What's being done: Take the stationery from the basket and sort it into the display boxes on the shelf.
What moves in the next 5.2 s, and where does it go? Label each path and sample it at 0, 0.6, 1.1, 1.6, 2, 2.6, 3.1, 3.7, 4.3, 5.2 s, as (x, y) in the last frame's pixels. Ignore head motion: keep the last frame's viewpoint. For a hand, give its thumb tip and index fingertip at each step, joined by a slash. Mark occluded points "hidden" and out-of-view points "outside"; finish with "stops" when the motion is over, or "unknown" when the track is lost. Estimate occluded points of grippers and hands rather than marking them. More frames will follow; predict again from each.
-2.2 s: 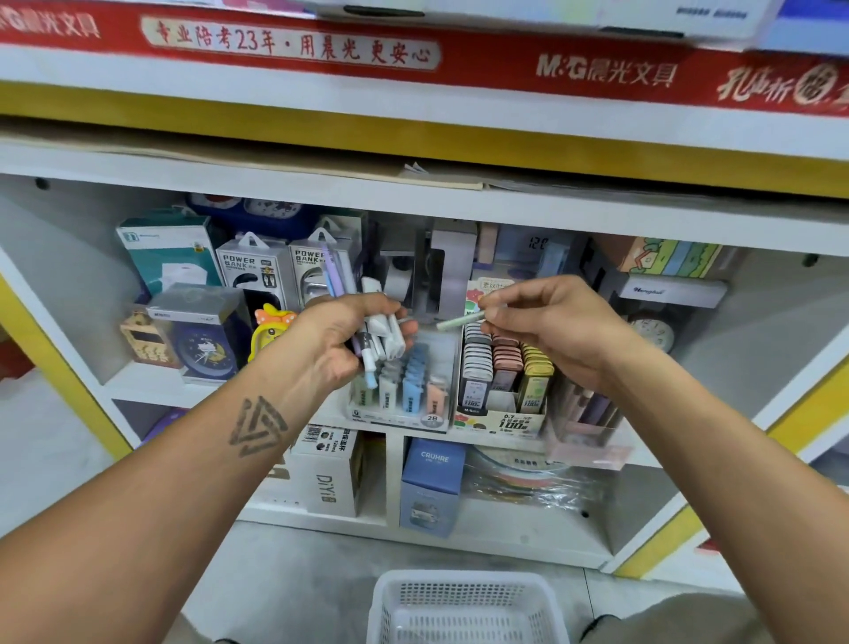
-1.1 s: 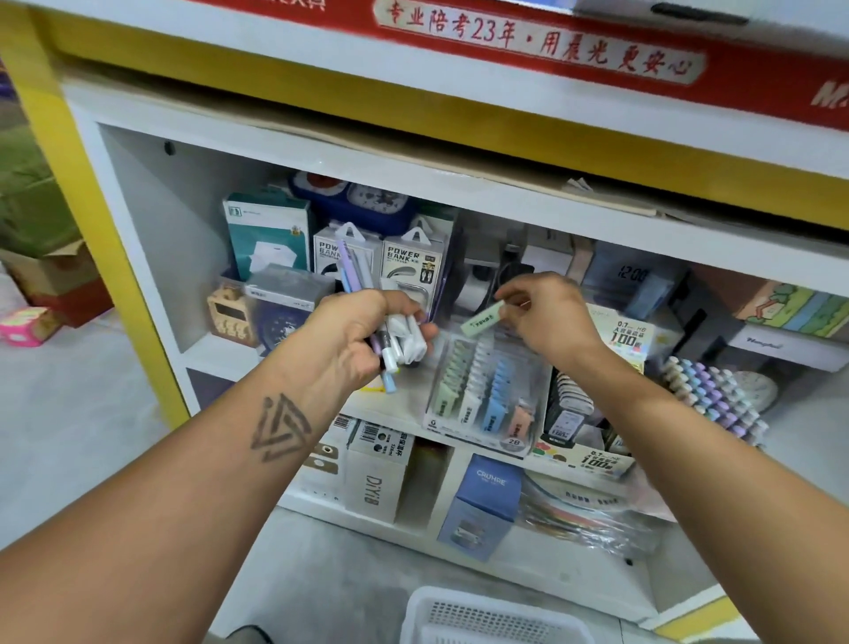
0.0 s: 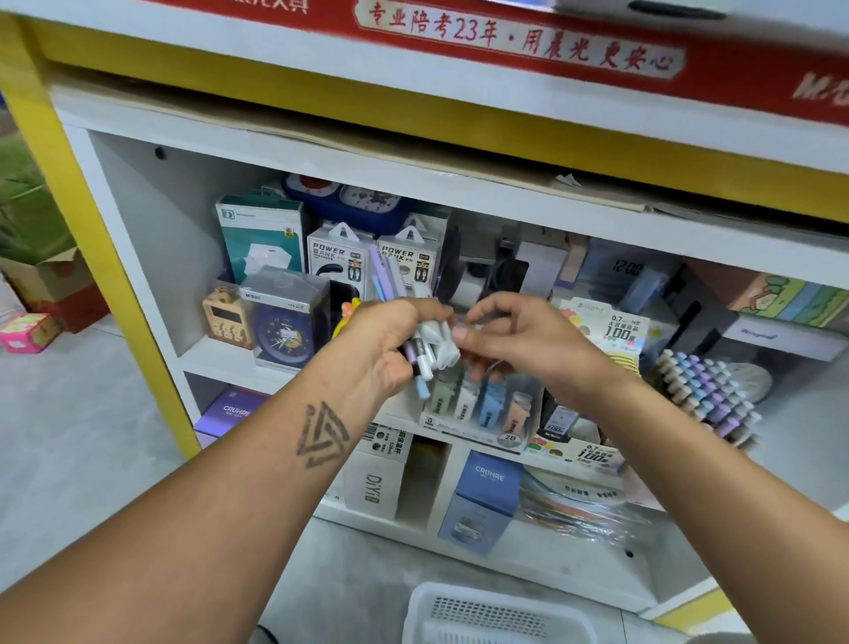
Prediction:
bunch of pastel pens: (409, 325) (446, 326) (450, 326) (437, 335) (435, 338) (443, 340) (458, 338) (436, 339) (445, 348) (455, 354)
white eraser: hidden (518, 332) (534, 337) (538, 365) hidden hidden hidden hidden hidden hidden
white eraser: hidden hidden hidden hidden hidden hidden (512, 341) (526, 336) (530, 367) hidden
left hand: (454, 323)/(452, 318) (493, 331)/(479, 323) (493, 340)/(482, 336) (479, 350)/(476, 341) (477, 351)/(477, 346) (489, 348)/(490, 343) (503, 339)/(503, 334) (480, 345)/(486, 343) (489, 346)/(490, 347) (501, 335)/(501, 344)
right hand: (459, 332)/(464, 327) (543, 358)/(535, 348) (570, 335)/(563, 325) (556, 351)/(547, 347) (530, 381)/(523, 381) (506, 357)/(497, 349) (522, 359)/(521, 356) (550, 334)/(545, 328) (547, 357)/(524, 349) (531, 369)/(513, 363)

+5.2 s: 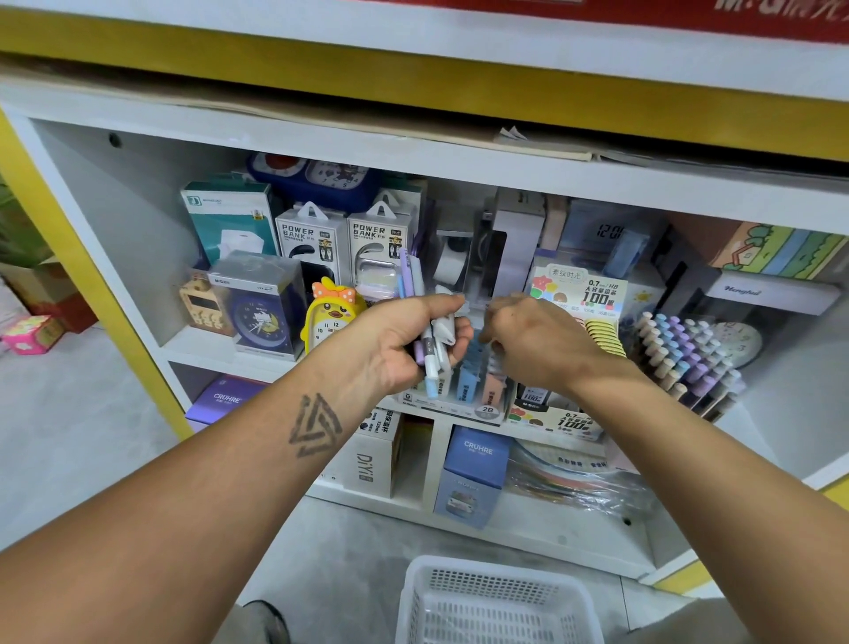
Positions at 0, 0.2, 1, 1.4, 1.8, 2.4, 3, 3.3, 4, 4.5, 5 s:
bunch of pastel pens: (422, 327) (432, 321) (447, 323) (415, 323) (415, 324) (416, 322) (420, 324) (421, 320) (424, 306) (437, 307) (420, 312)
white eraser: hidden hidden (497, 295) (522, 314) (501, 337) hidden hidden hidden hidden hidden hidden
white eraser: hidden hidden hidden hidden hidden hidden hidden (444, 334) (480, 303) (486, 332) (509, 327)
left hand: (468, 306)/(468, 314) (479, 300)/(484, 306) (483, 296)/(499, 310) (448, 296)/(452, 309) (448, 297)/(451, 311) (450, 298)/(452, 311) (453, 298)/(456, 311) (448, 291)/(454, 302) (465, 288)/(468, 295) (481, 305)/(474, 306) (450, 298)/(445, 305)
right hand: (505, 339)/(489, 334) (479, 329)/(462, 276) (500, 312)/(497, 266) (510, 328)/(517, 317) (535, 327)/(511, 330) (512, 334)/(493, 334) (520, 343)/(515, 350) (479, 303)/(472, 305) (480, 335)/(485, 320) (483, 316)/(476, 295) (516, 318)/(509, 314)

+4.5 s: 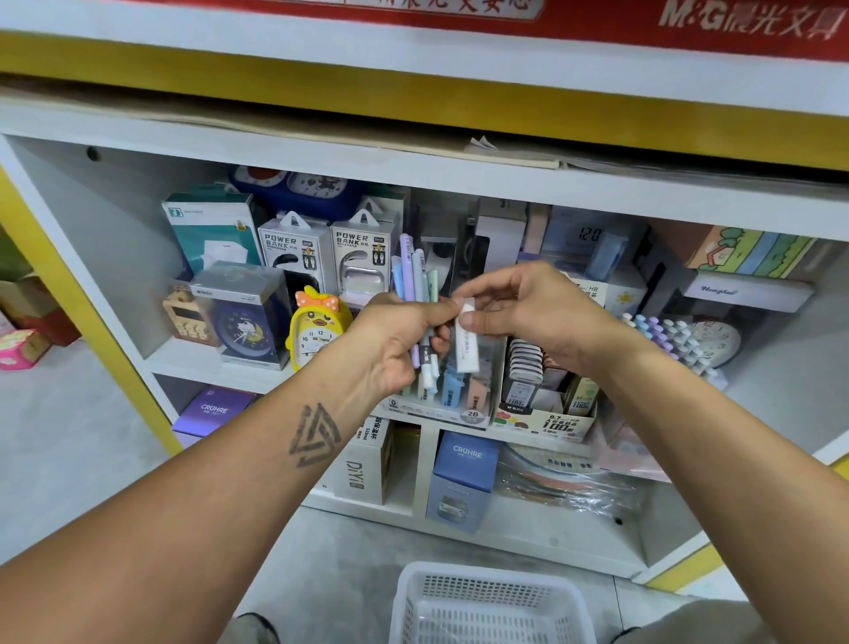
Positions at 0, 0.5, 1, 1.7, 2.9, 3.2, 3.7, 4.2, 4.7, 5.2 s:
bunch of pastel pens: (419, 313) (401, 318) (400, 322) (426, 319) (401, 316) (371, 296) (333, 308) (349, 312) (383, 313) (468, 328)
white eraser: (467, 337) (492, 332) hidden hidden hidden hidden hidden hidden hidden hidden
blue eraser: (398, 276) hidden hidden (402, 282) (380, 277) (353, 265) (311, 271) (325, 275) (365, 270) (462, 279)
left hand: (462, 311)/(456, 311) (431, 304)/(426, 311) (429, 299)/(432, 312) (461, 295)/(470, 303) (440, 304)/(442, 309) (407, 302)/(378, 293) (367, 293)/(361, 302) (381, 296)/(378, 303) (416, 296)/(420, 304) (509, 317)/(517, 319)
right hand: (463, 322)/(457, 301) (498, 322)/(491, 319) (495, 328)/(480, 329) (474, 272)/(468, 286) (452, 304)/(454, 293) (452, 300)/(446, 278) (447, 272)/(452, 262) (436, 300)/(427, 295) (427, 278)/(423, 277) (504, 298)/(491, 308)

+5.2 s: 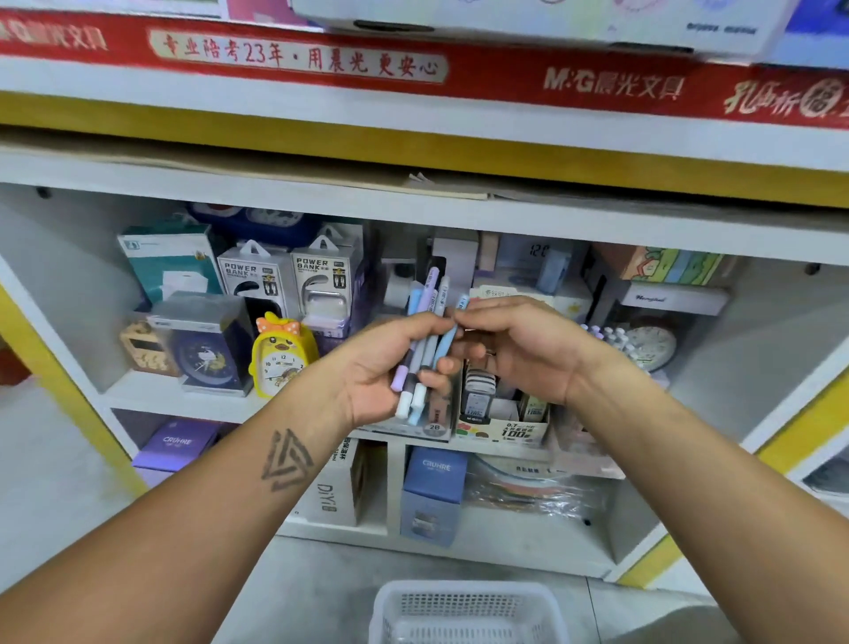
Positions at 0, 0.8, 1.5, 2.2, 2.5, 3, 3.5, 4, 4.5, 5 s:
bunch of pastel pens: (422, 345) (409, 388) (335, 346) (328, 336) (324, 337) (329, 336) (342, 335) (403, 332) (475, 355) (526, 368)
blue eraser: (414, 300) (426, 347) (403, 327) (397, 318) (425, 321) hidden hidden hidden hidden hidden
blue pen: hidden hidden hidden hidden hidden hidden (353, 337) (419, 325) (610, 359) (620, 395)
purple pen: hidden hidden hidden hidden hidden hidden hidden (390, 318) (469, 337) (516, 353)
left hand: (459, 333)/(467, 335) (431, 403)/(436, 387) (375, 341)/(371, 340) (363, 325)/(360, 327) (349, 318)/(349, 321) (353, 319)/(352, 320) (366, 312)/(378, 315) (434, 303)/(442, 301) (507, 334)/(522, 335) (558, 353)/(567, 351)
right hand: (453, 315)/(442, 326) (438, 337)/(432, 331) (423, 334)/(412, 317) (429, 311)/(425, 299) (452, 305)/(438, 301) (431, 330)/(419, 328) (426, 324)/(413, 324) (441, 387)/(450, 358) (665, 314)/(655, 324) (632, 365)/(632, 374)

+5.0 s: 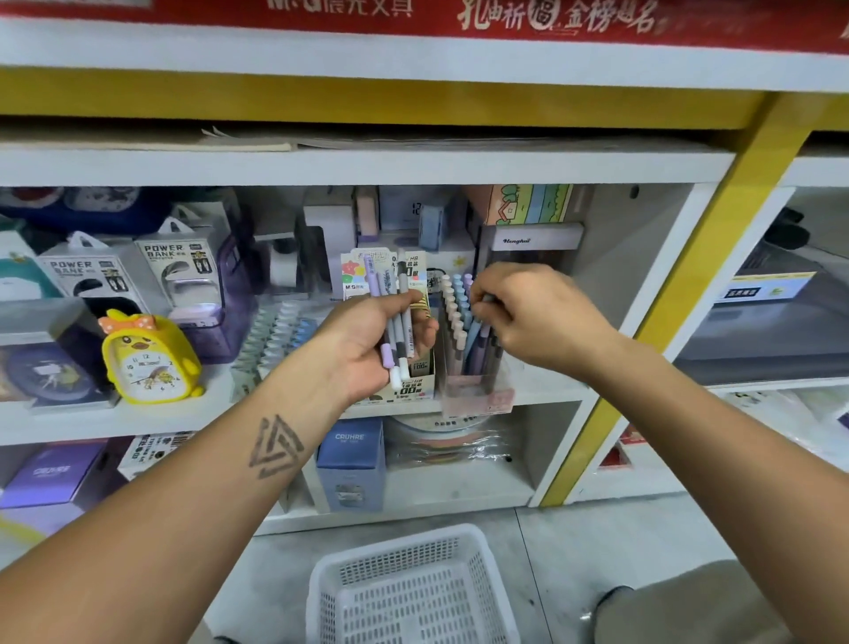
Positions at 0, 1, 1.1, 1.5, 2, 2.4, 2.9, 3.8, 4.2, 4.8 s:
bunch of pastel pens: (390, 323) (413, 317) (413, 314) (410, 304) (411, 304) (420, 295) (398, 289) (414, 305) stops
blue pen: (474, 333) (476, 351) (475, 351) stops
grey pen: hidden (433, 297) (433, 291) (430, 283) (435, 283) (455, 262) (479, 280) (520, 317) (538, 308) (518, 338)
purple pen: (378, 309) (401, 308) (401, 302) (395, 294) (397, 293) (407, 281) (388, 274) (407, 290) stops
left hand: (417, 303)/(428, 300) (438, 295)/(448, 290) (439, 291)/(448, 286) (436, 285)/(444, 280) (443, 284)/(446, 277) (447, 272)/(451, 271) (436, 265)/(433, 269) (452, 284)/(460, 291) (454, 287)/(463, 298) (445, 288)/(460, 295)
right hand: (485, 304)/(484, 312) (484, 321)/(499, 325) (486, 317)/(501, 322) (472, 319)/(478, 326) (469, 317)/(468, 322) (486, 281)/(487, 274) (514, 293)/(514, 290) (526, 280)/(521, 266) (556, 262)/(555, 262) (526, 303)/(533, 298)

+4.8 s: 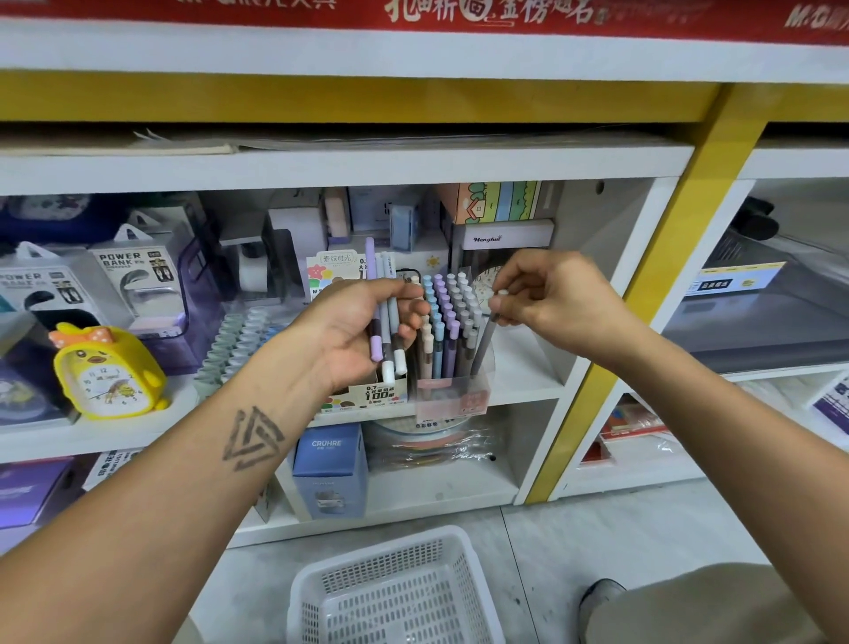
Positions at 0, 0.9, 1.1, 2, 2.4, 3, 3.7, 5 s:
bunch of pastel pens: (383, 312) (384, 316) (387, 318) (374, 301) (381, 303) (389, 307) (386, 276) (370, 283)
grey pen: (486, 339) (482, 357) (479, 360) hidden hidden hidden hidden hidden
grey pen: hidden hidden (398, 314) (407, 263) (514, 319) (481, 367) hidden hidden
purple pen: (373, 299) (374, 304) (378, 305) (364, 286) (375, 291) (382, 294) (362, 284) (454, 344)
left hand: (409, 291)/(426, 297) (410, 289)/(425, 295) (412, 290)/(428, 295) (392, 259)/(412, 261) (397, 271)/(423, 284) (402, 271)/(431, 283) (374, 249)/(399, 248) (363, 249)/(376, 254)
right hand: (493, 303)/(499, 298) (493, 324)/(497, 324) (486, 330)/(479, 329) (465, 299)/(452, 287) (513, 265)/(517, 287) (473, 345)/(479, 336) (433, 324)/(413, 289) (457, 327)/(456, 320)

